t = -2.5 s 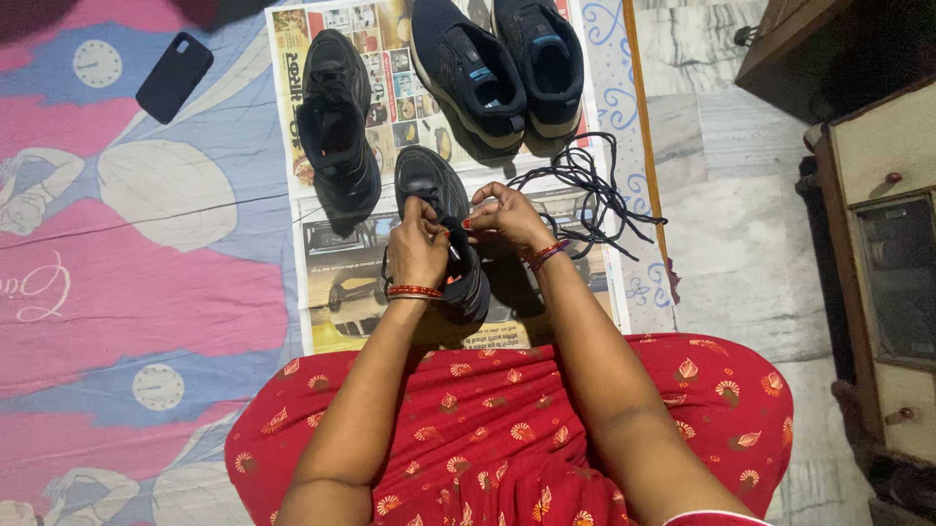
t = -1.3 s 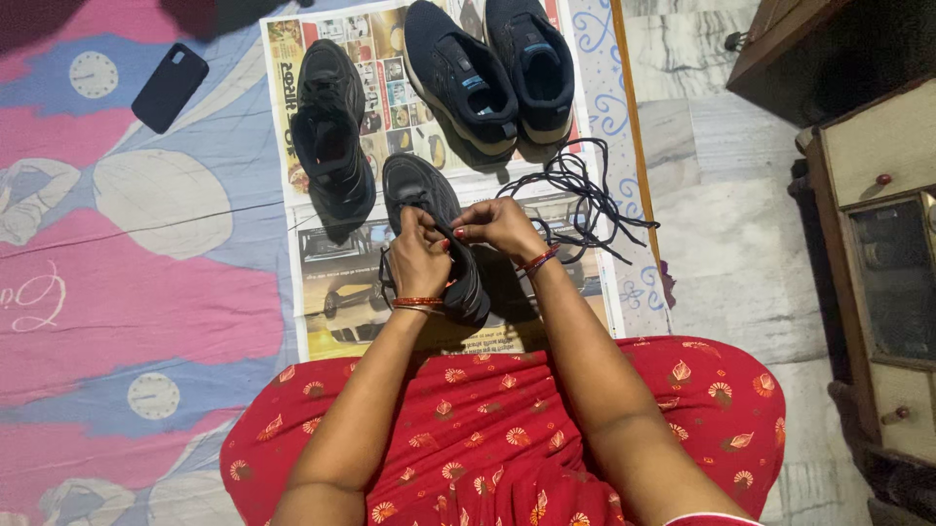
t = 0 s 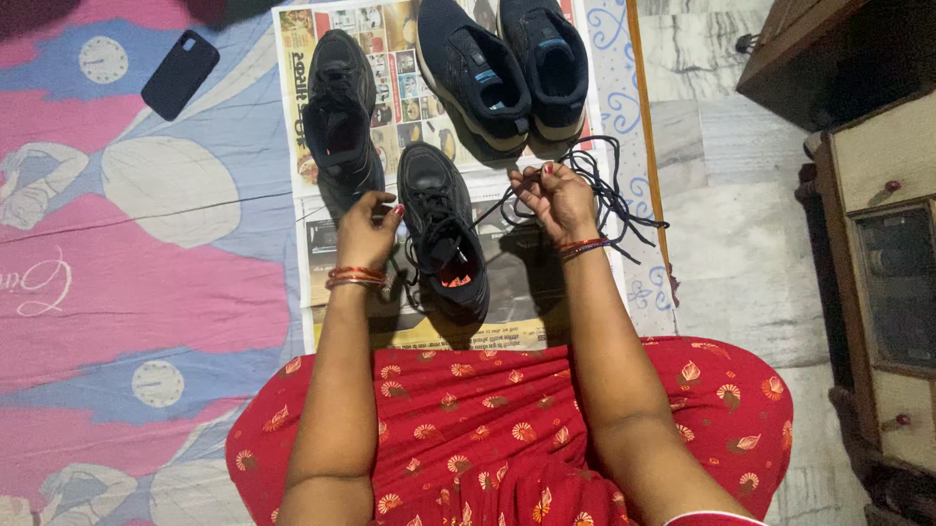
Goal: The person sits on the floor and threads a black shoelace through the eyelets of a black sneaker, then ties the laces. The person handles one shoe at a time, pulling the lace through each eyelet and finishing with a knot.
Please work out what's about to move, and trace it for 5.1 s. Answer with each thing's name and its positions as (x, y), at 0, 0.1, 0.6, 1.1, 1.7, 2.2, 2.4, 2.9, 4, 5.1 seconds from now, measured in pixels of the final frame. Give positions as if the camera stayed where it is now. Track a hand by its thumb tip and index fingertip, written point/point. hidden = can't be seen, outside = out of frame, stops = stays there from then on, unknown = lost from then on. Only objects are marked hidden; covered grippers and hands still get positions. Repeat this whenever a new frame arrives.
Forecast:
black sneaker: (442, 231) (442, 231) (442, 231) (434, 235) (441, 220) (452, 216) stops
black shoelace: (461, 222) (458, 224) (452, 226) (433, 233) (440, 213) (448, 213) (445, 210) (450, 206) (446, 215) (442, 209)
left hand: (400, 211)/(389, 203) (416, 209)/(398, 200) (408, 201)/(395, 215) (410, 266)/(403, 256) (395, 209)/(388, 206) (430, 239)/(428, 212) (427, 221)/(420, 202) (435, 217)/(418, 209) (420, 231)/(422, 211) (421, 209)/(421, 210)
right hand: (545, 169)/(542, 168) (534, 170)/(534, 172) (602, 148)/(606, 135) (459, 241)/(462, 232) (470, 234)/(465, 231) (441, 250)/(463, 207) (455, 243)/(462, 205) (455, 255)/(467, 220) (453, 236)/(458, 220) (448, 219)/(447, 211)

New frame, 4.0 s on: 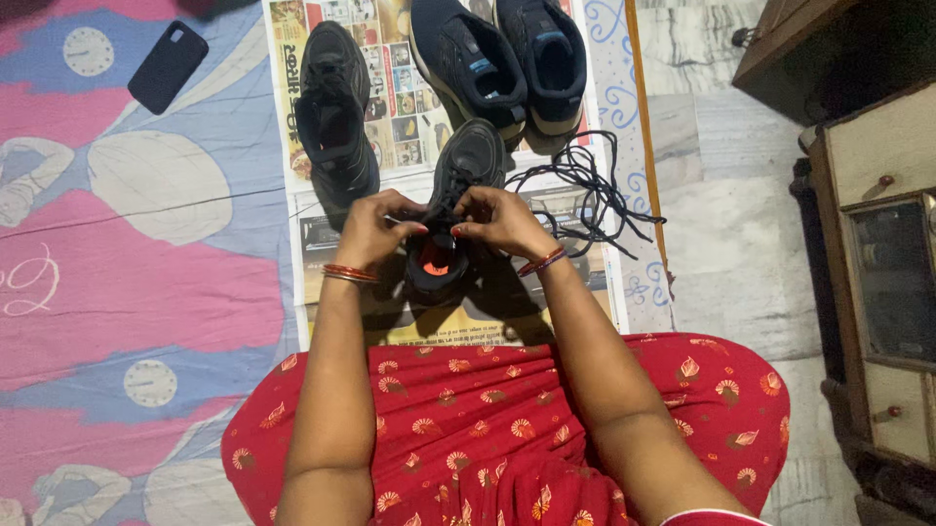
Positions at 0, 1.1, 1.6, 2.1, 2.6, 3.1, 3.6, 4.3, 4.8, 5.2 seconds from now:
left hand: (423, 227)/(426, 207) (423, 206)/(424, 207) (416, 215)/(416, 210) (441, 236)/(444, 207) (435, 237)/(443, 210) (411, 206)/(408, 201) (472, 213)/(475, 198) (451, 197)/(471, 198) (403, 183)/(404, 172) (384, 195)/(390, 183)
right hand: (456, 233)/(462, 217) (451, 217)/(451, 208) (465, 231)/(469, 221) (459, 259)/(483, 223) (483, 233)/(496, 233) (522, 186)/(508, 194) (465, 234)/(441, 198) (476, 204)/(472, 199) (498, 212)/(495, 202) (554, 226)/(540, 205)

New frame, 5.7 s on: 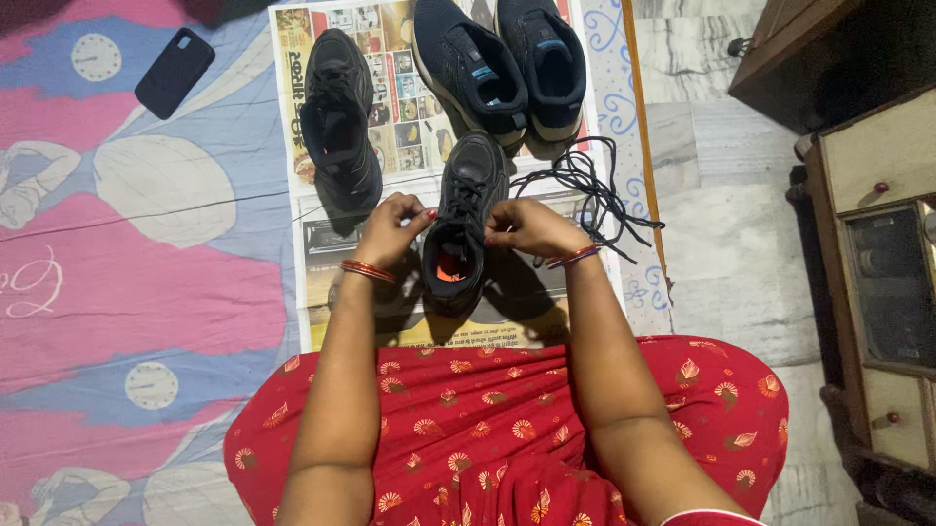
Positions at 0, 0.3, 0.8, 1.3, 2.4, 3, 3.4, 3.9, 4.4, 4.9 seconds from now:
black sneaker: (464, 218) (464, 218) (464, 218) (464, 218) (464, 218) (464, 218) (463, 219) (462, 221) (437, 162) (436, 146)
black shoelace: (461, 218) (457, 212) (457, 205) (455, 206) (451, 210) (456, 213) (460, 215) (461, 215) (434, 173) (439, 167)
left hand: (430, 217)/(421, 217) (423, 197)/(438, 206) (455, 211)/(458, 199) (451, 209)/(443, 201) (444, 204)/(445, 204) (441, 209)/(446, 207) (430, 209)/(433, 205) (445, 260)/(421, 200) (402, 217)/(413, 171) (397, 211)/(423, 170)
right hand: (487, 241)/(494, 237) (484, 198)/(477, 205) (460, 205)/(452, 191) (464, 199)/(458, 189) (458, 211)/(472, 205) (463, 224)/(477, 211) (483, 245)/(500, 226) (507, 236)/(524, 220) (448, 224)/(462, 196) (462, 218)/(466, 191)

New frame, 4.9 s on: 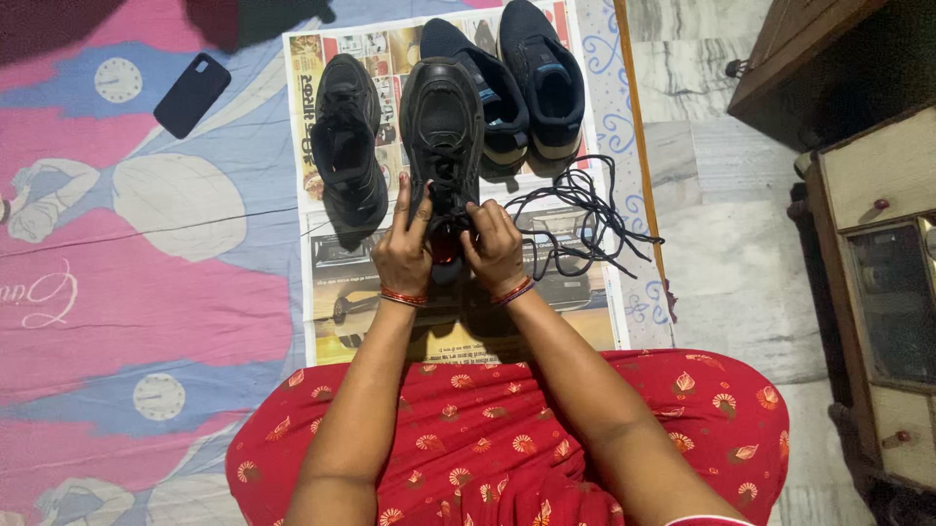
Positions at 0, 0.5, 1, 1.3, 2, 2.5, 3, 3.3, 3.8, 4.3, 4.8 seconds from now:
black sneaker: (442, 161) (430, 219) (381, 131) (370, 120) (385, 103) stops
black sneaker: (347, 143) (342, 150) (329, 155) (331, 147) (413, 159) (458, 209) (459, 223) stops
black shoelace: (445, 181) (433, 214) (387, 119) (393, 101) (388, 97) stops
black shoelace: (342, 107) (336, 120) (320, 132) (322, 124) (412, 141) (460, 209) (464, 218) (467, 223) (488, 218) (478, 227) (475, 226)
left hand: (404, 224)/(429, 184) (354, 206)/(338, 186) (376, 226)/(343, 195) (363, 216)/(331, 187) (435, 231)/(436, 229) (458, 257)/(444, 254) (457, 245)/(448, 225) (463, 246)/(452, 231) (458, 241)/(453, 231) (468, 238)/(464, 231) (470, 241)/(463, 234)
right hand: (466, 230)/(470, 204) (459, 240)/(460, 223) (415, 139)/(408, 110) (386, 170)/(395, 122) (475, 197)/(481, 158) (469, 265)/(492, 224) (475, 225)/(480, 220) (480, 219)/(480, 219) (568, 178)/(559, 174) (496, 223)/(501, 231) (485, 226)/(488, 227)

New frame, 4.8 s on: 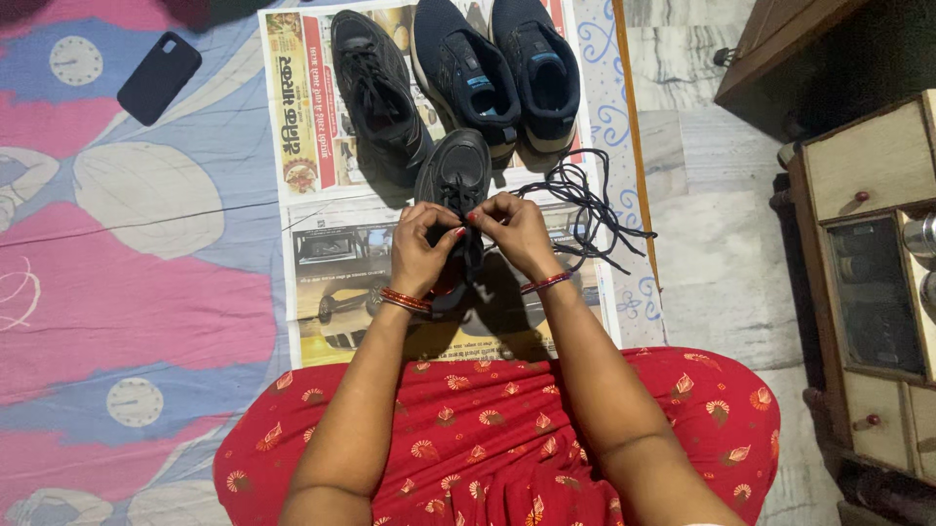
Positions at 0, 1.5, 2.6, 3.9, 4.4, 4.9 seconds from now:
black shoelace: (465, 218) (447, 220) (435, 219) (442, 225) (443, 229) (449, 222)
left hand: (459, 233)/(452, 226) (373, 226)/(342, 204) (416, 225)/(416, 224) (426, 238)/(425, 225) (431, 239)/(430, 226) (412, 218)/(412, 218)
right hand: (474, 217)/(477, 218) (598, 151)/(603, 123) (439, 237)/(448, 233) (442, 239)/(449, 239) (446, 233)/(449, 232) (489, 200)/(476, 186)

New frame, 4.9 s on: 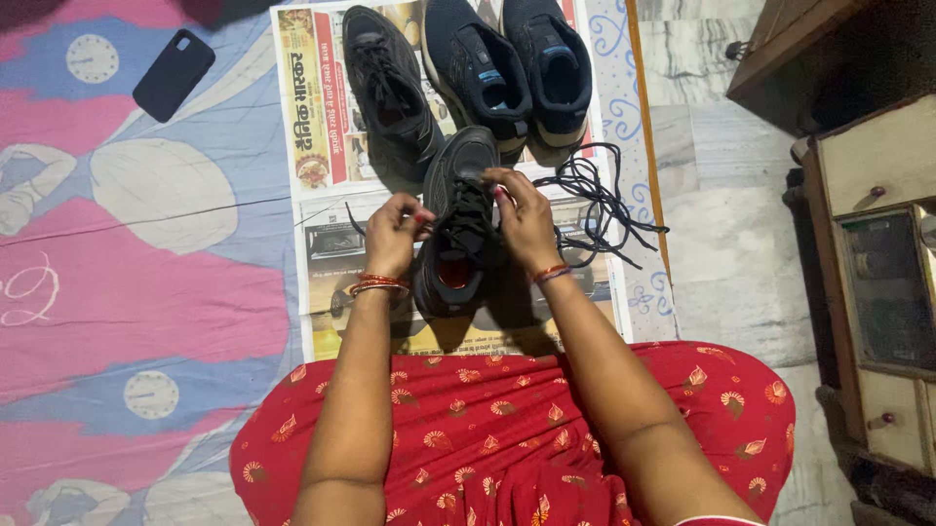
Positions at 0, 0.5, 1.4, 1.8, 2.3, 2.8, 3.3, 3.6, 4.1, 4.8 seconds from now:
black shoelace: (456, 216) (428, 218) (461, 217) (458, 222) (451, 218) (483, 208) (501, 199) (489, 213) (475, 226) (467, 221)
left hand: (420, 212)/(420, 213) (287, 186)/(295, 184) (456, 249)/(454, 215) (425, 226)/(419, 225) (438, 214)/(441, 211) (469, 248)/(461, 208) (458, 232)/(460, 196) (490, 225)/(494, 196) (465, 237)/(456, 222) (451, 235)/(437, 235)
right hand: (497, 194)/(484, 180) (489, 211)/(478, 189) (487, 243)/(495, 220) (484, 240)/(491, 226) (461, 237)/(456, 207) (496, 195)/(497, 194) (631, 147)/(622, 133) (496, 219)/(495, 206) (492, 237)/(487, 234) (479, 234)/(483, 239)

